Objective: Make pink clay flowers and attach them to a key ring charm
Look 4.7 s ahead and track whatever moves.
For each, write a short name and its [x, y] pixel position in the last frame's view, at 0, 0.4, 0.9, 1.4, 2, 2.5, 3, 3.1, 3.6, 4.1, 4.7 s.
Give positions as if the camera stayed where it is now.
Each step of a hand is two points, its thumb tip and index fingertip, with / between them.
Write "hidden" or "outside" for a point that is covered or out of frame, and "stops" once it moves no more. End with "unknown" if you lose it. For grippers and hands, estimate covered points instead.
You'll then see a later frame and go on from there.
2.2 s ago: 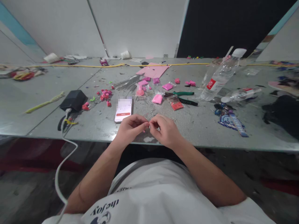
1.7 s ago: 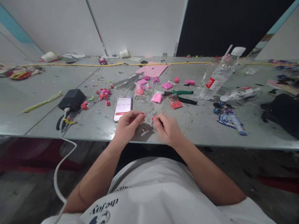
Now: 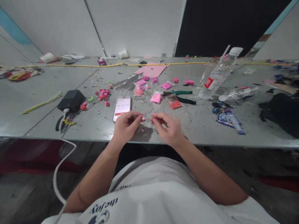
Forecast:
small pink clay flower bud: [143, 130] [143, 130] [143, 130] [143, 130] [143, 130] [141, 131] [140, 131] [139, 131] [140, 131] [139, 113] [156, 119]
left hand: [143, 117]/[143, 118] [151, 122]/[150, 124] [150, 120]/[149, 124] [152, 125]/[149, 128] [143, 129]/[147, 125] [141, 131]/[145, 131] [138, 131]/[141, 132] [138, 131]/[139, 132] [139, 131]/[142, 133] [142, 114]/[140, 113] [158, 121]/[156, 118]
right hand: [154, 121]/[150, 119] [149, 126]/[151, 128] [151, 125]/[145, 125] [149, 127]/[150, 126] [159, 121]/[162, 124] [162, 118]/[162, 125] [164, 116]/[161, 123] [164, 117]/[161, 124] [162, 119]/[161, 125] [161, 119]/[163, 118] [158, 123]/[161, 118]

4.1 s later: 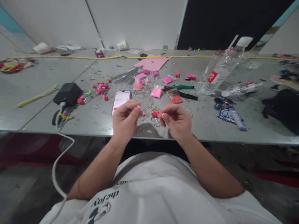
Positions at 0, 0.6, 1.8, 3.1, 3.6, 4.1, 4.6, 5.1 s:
small pink clay lump: [143, 114] hidden hidden [143, 114] [149, 109] [151, 114] [151, 114] [148, 114]
small pink clay flower bud: [139, 107] [156, 113] [160, 117] [146, 124] stops
left hand: [142, 109]/[139, 107] [158, 116]/[156, 113] [155, 123]/[161, 117] [141, 116]/[143, 114] [151, 111]/[151, 105] [152, 115]/[151, 113] [153, 117]/[152, 113] [150, 114]/[148, 108]
right hand: [161, 114]/[164, 113] [158, 118]/[162, 113] [159, 122]/[163, 117] [161, 113]/[162, 113] [158, 114]/[156, 115] [153, 115]/[151, 114] [153, 116]/[152, 117] [167, 108]/[164, 115]

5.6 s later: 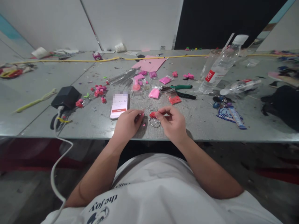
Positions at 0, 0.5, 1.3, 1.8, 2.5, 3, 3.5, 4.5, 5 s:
small pink clay lump: [142, 114] [143, 114] [142, 114] [148, 117] [149, 117] [148, 117] [143, 115] hidden hidden
left hand: [144, 116]/[145, 114] [144, 115]/[146, 112] [140, 115]/[143, 112] [148, 119]/[150, 116] [151, 120]/[150, 116] [150, 119]/[147, 118] [146, 116]/[148, 113] [150, 120]/[149, 122] [142, 117]/[144, 118]
right hand: [155, 113]/[158, 115] [155, 113]/[154, 113] [153, 116]/[153, 115] [151, 117]/[152, 117] [150, 119]/[149, 118] [152, 119]/[154, 121] [153, 117]/[154, 118] [151, 121]/[151, 125] [154, 119]/[153, 120]

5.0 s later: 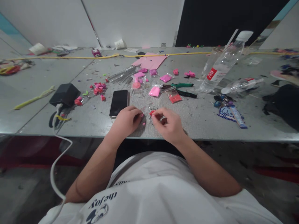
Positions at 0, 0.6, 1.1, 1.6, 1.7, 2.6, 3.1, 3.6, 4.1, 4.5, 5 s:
pink clay petal: hidden hidden hidden hidden hidden [170, 114] [163, 125] [162, 125] [162, 127] [166, 125] [180, 125]
left hand: [142, 115]/[143, 116] [143, 116]/[146, 114] [143, 115]/[144, 114] [143, 115]/[144, 117] [143, 116]/[144, 116] [169, 130]/[165, 131] [169, 127]/[164, 130] [166, 125]/[162, 128] [166, 133]/[159, 132] [166, 128]/[160, 131] [147, 126]/[147, 121]
right hand: [154, 117]/[153, 119] [154, 119]/[154, 121] [158, 114]/[162, 113] [172, 108]/[171, 108] [174, 108]/[171, 107] [170, 113]/[170, 111] [162, 128]/[163, 126] [164, 128]/[162, 127] [162, 132]/[163, 127] [165, 125]/[164, 123] [177, 126]/[173, 127]

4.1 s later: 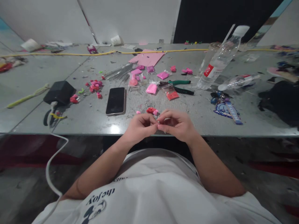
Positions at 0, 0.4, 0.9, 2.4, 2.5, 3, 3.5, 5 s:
pink clay petal: [158, 124] [162, 122] [176, 121] hidden [165, 113] [162, 121] [157, 124] [168, 113]
left hand: [162, 130]/[155, 129] [163, 125]/[157, 128] [143, 123]/[143, 119] [161, 122]/[157, 128] [161, 122]/[157, 127] [160, 122]/[153, 130] [159, 123]/[152, 131] [141, 125]/[141, 121]
right hand: [158, 129]/[159, 124] [161, 122]/[161, 120] [172, 122]/[169, 124] [165, 117]/[166, 122] [167, 113]/[163, 116] [160, 125]/[162, 122] [159, 126]/[155, 125] [166, 115]/[167, 119]

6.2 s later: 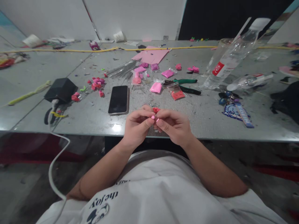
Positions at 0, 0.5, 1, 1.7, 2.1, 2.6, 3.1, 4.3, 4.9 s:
small pink clay lump: hidden hidden hidden hidden hidden hidden hidden [142, 113] [149, 113]
small pink clay flower bud: [153, 117] [155, 121] [156, 119] [158, 121] [157, 124] [158, 123] [157, 121] [145, 126] [145, 126]
left hand: [155, 120]/[153, 119] [157, 125]/[154, 120] [158, 123]/[155, 119] [157, 123]/[159, 120] [156, 127]/[159, 124] [159, 128]/[157, 123] [158, 125]/[158, 120] [140, 113]/[143, 108] [152, 116]/[150, 113]
right hand: [156, 124]/[156, 124] [156, 125]/[156, 128] [157, 123]/[157, 127] [156, 125]/[159, 129] [156, 128]/[161, 129] [159, 126]/[160, 128] [158, 124]/[159, 125] [161, 115]/[161, 120] [154, 116]/[152, 115]

